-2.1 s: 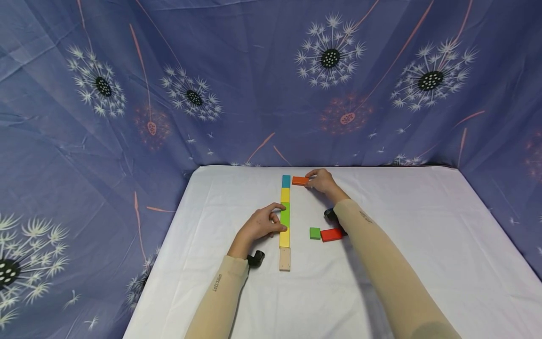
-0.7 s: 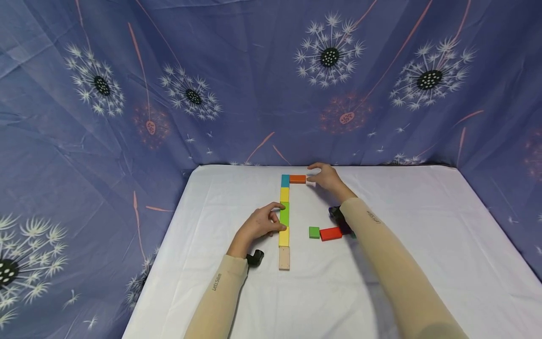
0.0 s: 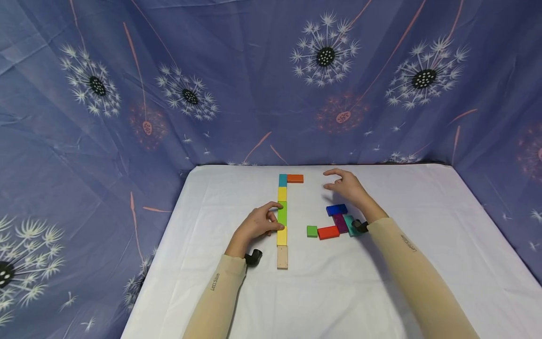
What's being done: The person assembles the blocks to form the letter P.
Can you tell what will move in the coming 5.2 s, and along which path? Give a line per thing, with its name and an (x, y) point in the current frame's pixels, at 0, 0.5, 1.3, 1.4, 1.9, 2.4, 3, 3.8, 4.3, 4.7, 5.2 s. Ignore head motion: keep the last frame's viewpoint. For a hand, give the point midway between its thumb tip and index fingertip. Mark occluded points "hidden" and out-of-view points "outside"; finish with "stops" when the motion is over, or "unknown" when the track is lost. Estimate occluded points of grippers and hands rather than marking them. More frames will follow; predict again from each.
dark blue rectangular block: (336, 210) (336, 210) (336, 210) (336, 210) (335, 207) (335, 203) (330, 193) (323, 185) (320, 183) (320, 181) (318, 178)
right hand: (325, 180) (337, 193) (343, 209) (343, 210) (343, 209) (342, 204) (336, 195) (329, 186) (326, 184) (325, 182) (323, 179)

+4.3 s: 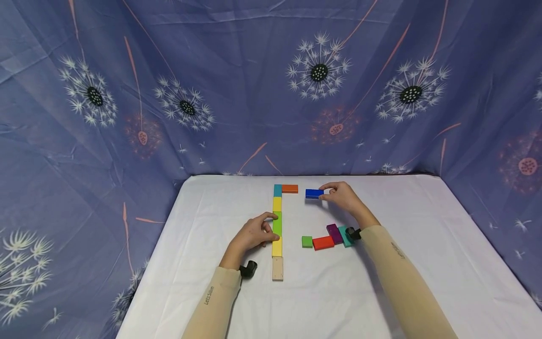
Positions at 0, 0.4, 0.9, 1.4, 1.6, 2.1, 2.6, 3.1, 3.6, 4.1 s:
right hand: (320, 194) (319, 192) (317, 189) (315, 188) (313, 188) (313, 190) (312, 189) (311, 189) (314, 183) (319, 184)

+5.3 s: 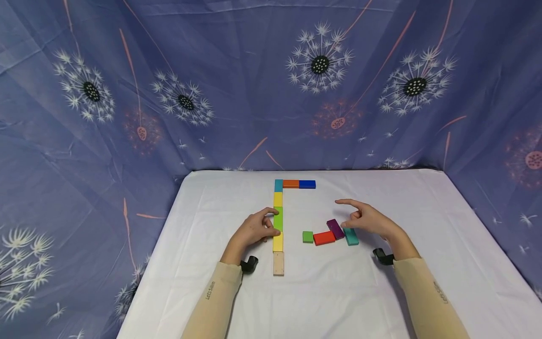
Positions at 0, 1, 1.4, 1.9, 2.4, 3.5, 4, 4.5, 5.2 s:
purple rectangular block: (335, 229) (335, 229) (335, 230) (335, 228) (334, 220) (325, 196) (323, 192) stops
right hand: (341, 215) (339, 230) (337, 230) (338, 229) (337, 219) (328, 196) (326, 192) stops

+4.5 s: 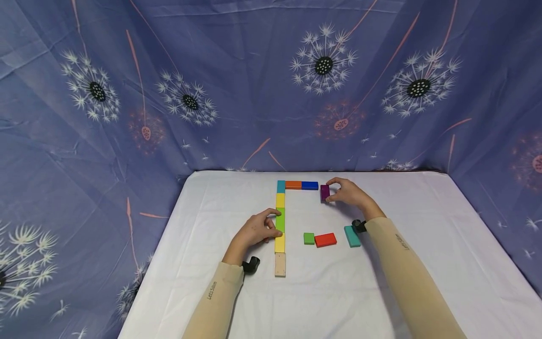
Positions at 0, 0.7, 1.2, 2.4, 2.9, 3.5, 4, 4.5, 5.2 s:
right hand: (327, 192) (327, 192) (326, 191) (328, 187) (330, 191) (325, 211) (315, 224) (312, 237) (313, 241)

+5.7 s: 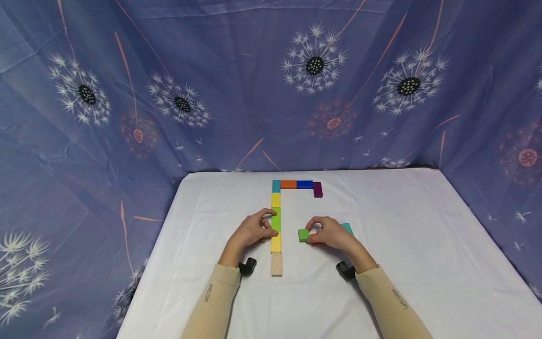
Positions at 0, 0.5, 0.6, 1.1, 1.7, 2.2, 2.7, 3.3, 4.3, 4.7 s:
small green square block: (303, 234) (303, 221) (304, 219) (300, 209) (294, 204) (290, 203) (289, 205) (285, 208) stops
right hand: (308, 238) (308, 224) (308, 221) (303, 212) (297, 206) (293, 205) (291, 206) (287, 209) (295, 203) (306, 205)

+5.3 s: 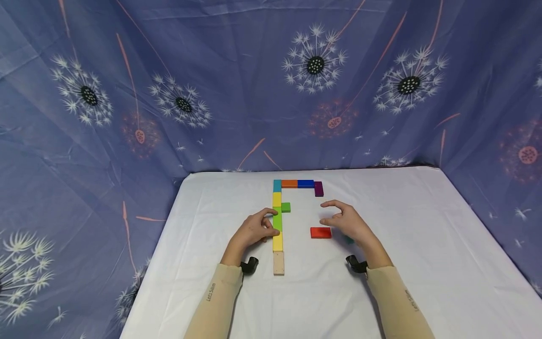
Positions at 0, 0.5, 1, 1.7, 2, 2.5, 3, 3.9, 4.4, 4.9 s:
red rectangular block: (321, 233) (321, 233) (321, 233) (320, 229) (321, 221) (319, 214) (314, 209) (304, 208) stops
right hand: (323, 215) (328, 226) (328, 234) (328, 232) (329, 222) (327, 216) (321, 211) (311, 210) stops

